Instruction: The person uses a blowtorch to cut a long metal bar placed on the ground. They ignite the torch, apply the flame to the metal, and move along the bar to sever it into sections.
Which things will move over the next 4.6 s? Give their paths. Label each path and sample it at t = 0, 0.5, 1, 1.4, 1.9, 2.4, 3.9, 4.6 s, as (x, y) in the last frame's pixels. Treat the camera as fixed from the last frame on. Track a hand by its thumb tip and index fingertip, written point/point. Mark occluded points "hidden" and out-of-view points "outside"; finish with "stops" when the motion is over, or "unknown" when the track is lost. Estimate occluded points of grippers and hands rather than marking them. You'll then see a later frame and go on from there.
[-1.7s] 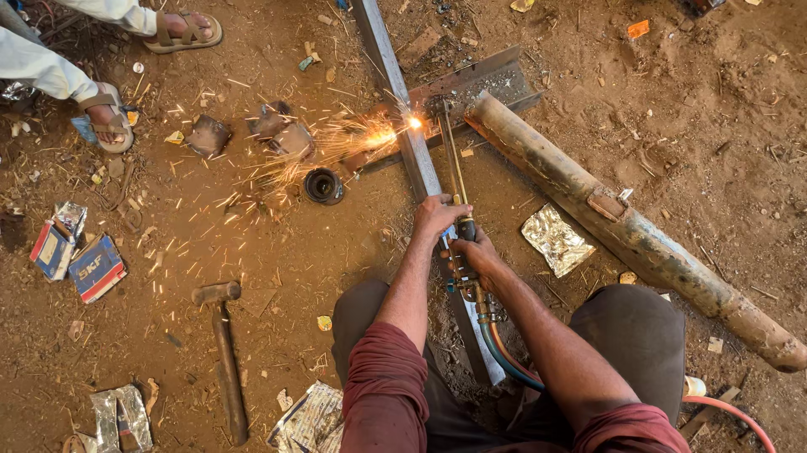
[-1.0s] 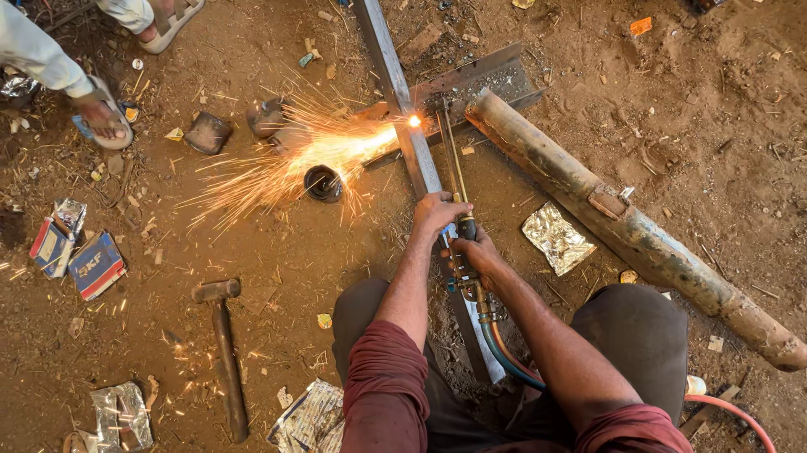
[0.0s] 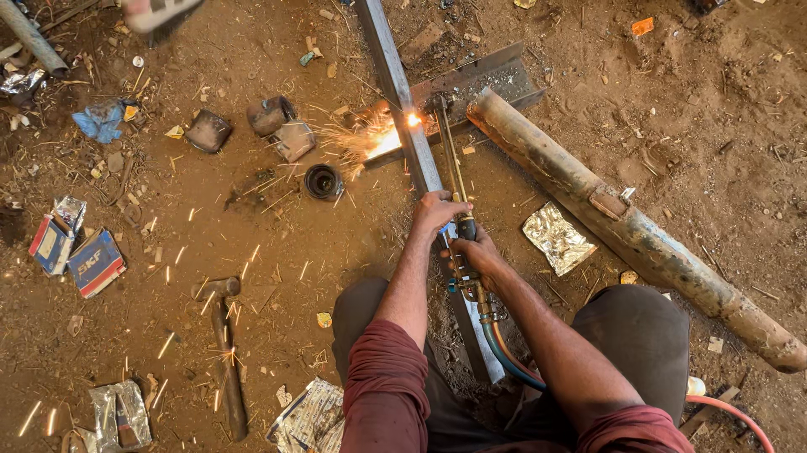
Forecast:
brass cutting torch with hoses: (463, 208) (462, 208) (462, 207) (462, 206) (463, 205) (458, 205) (439, 204) (437, 205)
left hand: (475, 206)/(447, 192) (475, 207)/(447, 192) (473, 207)/(447, 189) (474, 207)/(446, 189) (476, 206)/(449, 189) (464, 181)/(445, 195) (429, 171)/(440, 193) (429, 174)/(435, 190)

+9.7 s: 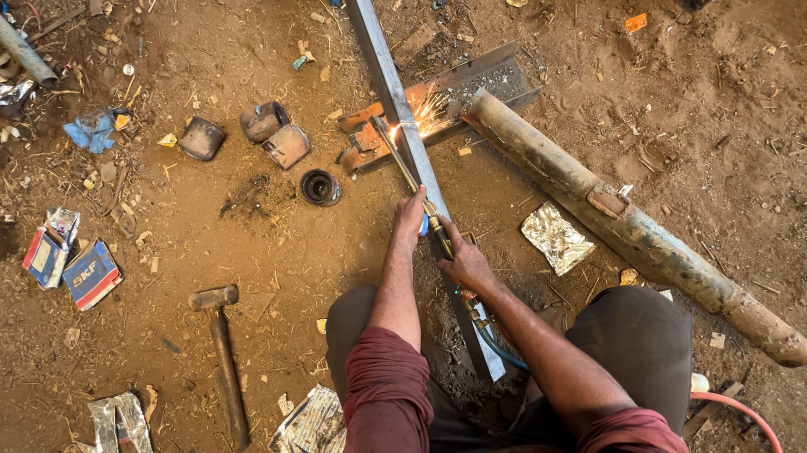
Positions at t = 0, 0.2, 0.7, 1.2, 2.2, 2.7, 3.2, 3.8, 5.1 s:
brass cutting torch with hoses: (430, 210) (430, 211) (428, 209) (428, 210) (457, 196) (458, 193) (450, 197) (401, 192) (321, 186)
short steel channel piece: hidden hidden (443, 259) (443, 259) (443, 246) (421, 246) (384, 220) (369, 199) (369, 199)
left hand: (419, 181)/(435, 204) (420, 181)/(435, 206) (417, 179)/(433, 201) (418, 179)/(434, 202) (455, 216)/(414, 216) (425, 230)/(414, 230) (391, 203)/(356, 197) (400, 183)/(410, 190) (333, 176)/(305, 164)
right hand: (436, 263)/(442, 211) (437, 264)/(440, 212) (434, 264)/(438, 210) (433, 264)/(437, 210) (455, 245)/(467, 195) (455, 244)/(467, 196) (447, 240)/(455, 195) (427, 244)/(419, 191) (461, 86)/(456, 64)

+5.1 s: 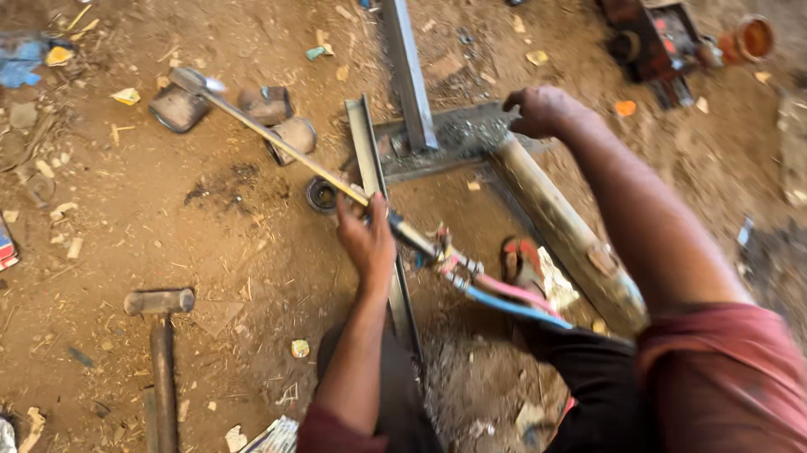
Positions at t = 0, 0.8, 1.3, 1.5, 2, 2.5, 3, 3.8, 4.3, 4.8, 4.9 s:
brass cutting torch with hoses: (359, 201) (301, 288) (299, 338) (323, 341) (359, 271) (393, 203) (400, 201) (460, 178) (512, 212) (504, 240) (496, 243)
long steel bar: (409, 78) (401, 69) (413, 95) (424, 153) (442, 239) (434, 236) (435, 196) (446, 212) stops
left hand: (377, 193)/(345, 173) (349, 274)/(297, 266) (374, 310)/(313, 303) (390, 322)/(329, 303) (419, 283)/(371, 249) (428, 209)/(397, 192) (444, 212)/(411, 195) (489, 180)/(455, 166) (543, 205)/(508, 192) (513, 236)/(500, 228) (508, 242)/(495, 236)
right hand: (503, 130)/(499, 107) (387, 82)/(409, 62) (396, 104)/(429, 71) (406, 151)/(432, 125) (463, 296)/(464, 266) (512, 424)/(507, 417) (412, 221)/(421, 200) (483, 322)/(472, 307) (495, 263)/(487, 244) (496, 279)/(495, 253) (492, 284)/(490, 257)

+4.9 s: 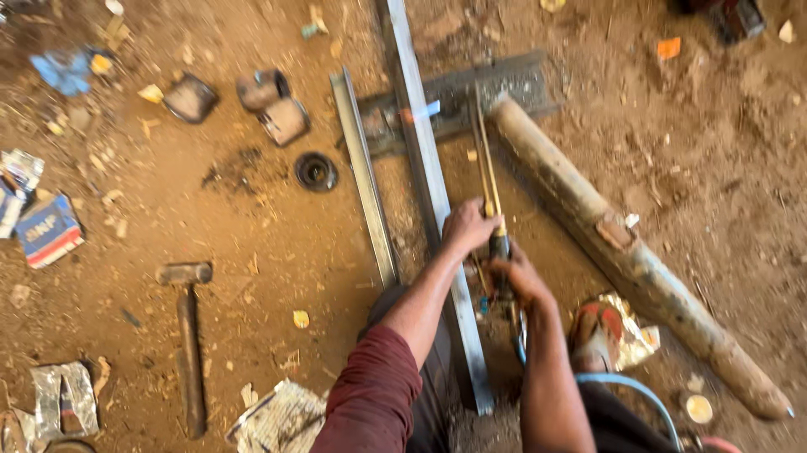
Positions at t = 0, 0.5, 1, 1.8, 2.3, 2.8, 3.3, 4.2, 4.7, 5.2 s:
brass cutting torch with hoses: (494, 216) (488, 219) (485, 222) (483, 223) (488, 229) (491, 242) (488, 236) (483, 227) stops
left hand: (506, 215)/(495, 209) (503, 227)/(476, 205) (497, 232)/(471, 209) (496, 233)/(473, 209) (498, 236)/(474, 208) (494, 243)/(475, 218) (491, 241)/(471, 215) (490, 238)/(469, 211) stops
right hand: (485, 260)/(489, 232) (479, 265)/(489, 232) (475, 266)/(494, 233) (472, 263)/(483, 236) (476, 266)/(482, 234) (480, 274)/(488, 243) (474, 272)/(482, 247) (472, 268)/(478, 243) stops

